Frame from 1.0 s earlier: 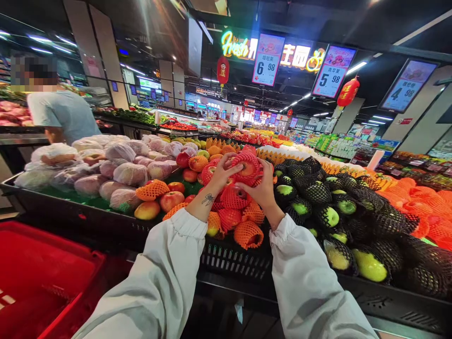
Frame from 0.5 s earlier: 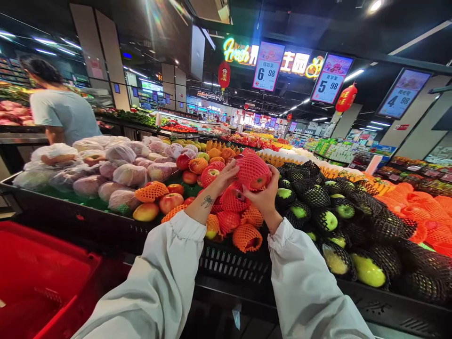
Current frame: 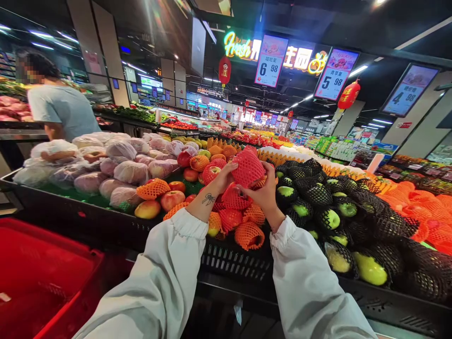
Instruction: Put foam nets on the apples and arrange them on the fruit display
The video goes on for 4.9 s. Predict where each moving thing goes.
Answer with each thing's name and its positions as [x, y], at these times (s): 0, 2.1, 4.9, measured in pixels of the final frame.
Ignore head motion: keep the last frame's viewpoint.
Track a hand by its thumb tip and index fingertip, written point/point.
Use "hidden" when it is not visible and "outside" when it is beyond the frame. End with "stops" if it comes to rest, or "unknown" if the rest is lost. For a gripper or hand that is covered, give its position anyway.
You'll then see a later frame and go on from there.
left hand: [239, 162]/[241, 162] [193, 163]/[167, 161] unknown
right hand: [237, 185]/[259, 163] [245, 176]/[258, 161] unknown

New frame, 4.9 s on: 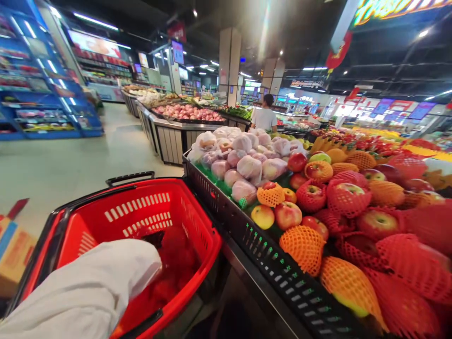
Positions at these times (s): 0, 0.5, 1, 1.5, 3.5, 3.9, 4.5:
bunch of orange foam nets: hidden hidden [124, 203] [323, 137] outside outside hidden

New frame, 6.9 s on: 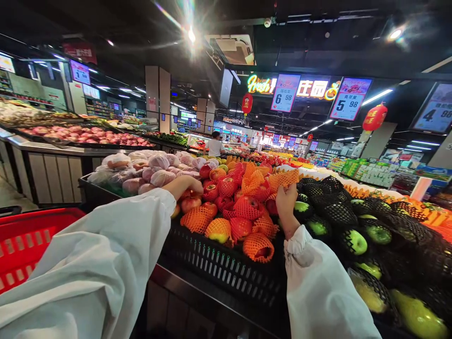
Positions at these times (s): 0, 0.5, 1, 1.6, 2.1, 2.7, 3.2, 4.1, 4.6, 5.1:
orange foam net: [284, 179] [284, 181] [270, 182] [267, 185] [263, 185] [259, 179] [260, 177] [283, 179] [285, 180] [277, 180]
red-yellow apple: hidden [207, 172] [251, 173] [259, 177] [261, 182] [259, 179] [260, 177] [283, 180] [285, 180] [277, 180]
right hand: [280, 187]/[282, 185] [279, 190]/[282, 186] [273, 193]/[275, 193] [269, 193]/[272, 193] [263, 193]/[269, 194] [259, 187]/[263, 183] [256, 190]/[267, 173] [271, 179]/[285, 176] [276, 178]/[292, 173] [267, 183]/[284, 170]

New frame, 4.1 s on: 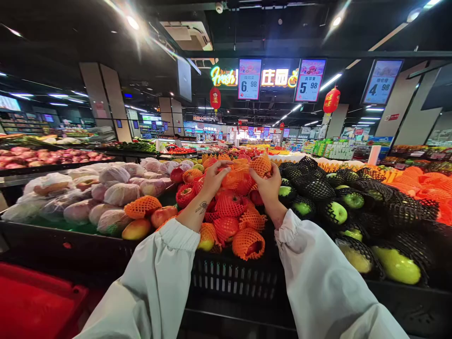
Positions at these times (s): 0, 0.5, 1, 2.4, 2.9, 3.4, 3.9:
bunch of orange foam nets: [238, 175] [237, 177] [225, 168] stops
orange foam net: [261, 166] [264, 166] [255, 168] [224, 159] [173, 172] [171, 185] [168, 197]
red-yellow apple: [261, 167] [264, 167] [255, 168] [224, 160] [173, 172] [171, 185] [168, 198]
left hand: [232, 169]/[234, 166] [231, 173]/[233, 172] [235, 171]/[236, 170] [214, 159]/[219, 154] [179, 163]/[165, 169] unknown
right hand: [250, 169]/[264, 163] [254, 167]/[270, 159] [246, 173]/[260, 156] [242, 178]/[239, 157] [225, 196]/[229, 189] stops

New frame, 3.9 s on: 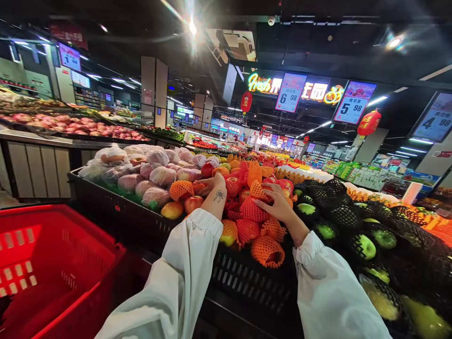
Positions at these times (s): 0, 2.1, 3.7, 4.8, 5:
orange foam net: [258, 190] [270, 197] [265, 184] [282, 183] [274, 184]
red-yellow apple: [221, 173] [255, 168] [262, 183] [283, 184] [275, 185]
left hand: [216, 176]/[201, 181] [255, 161]/[253, 162] [262, 174]/[264, 177] [271, 187]/[266, 176] [266, 181]/[261, 172]
right hand: [253, 201]/[256, 195] [276, 184]/[269, 189] [264, 190]/[272, 178] [274, 181]/[280, 178] [267, 185]/[270, 179]

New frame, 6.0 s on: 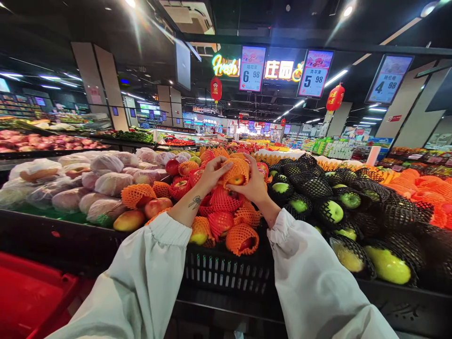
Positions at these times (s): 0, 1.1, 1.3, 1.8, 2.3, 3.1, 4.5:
orange foam net: [236, 172] [242, 169] [239, 170] [237, 173] [230, 161] [171, 187] [185, 207]
red-yellow apple: [236, 174] [242, 169] [240, 170] [239, 173] [231, 160] [172, 186] [188, 209]
left hand: [234, 163]/[227, 166] [240, 181]/[241, 159] [241, 184]/[241, 159] [244, 192]/[247, 163] [240, 175]/[231, 155] [184, 195]/[168, 176] [156, 214]/[174, 199]
right hand: [226, 185]/[241, 153] [243, 163]/[244, 161] [239, 165]/[240, 163] [232, 172]/[236, 168] [255, 159]/[246, 160] [249, 159]/[250, 154] [252, 157]/[247, 160]

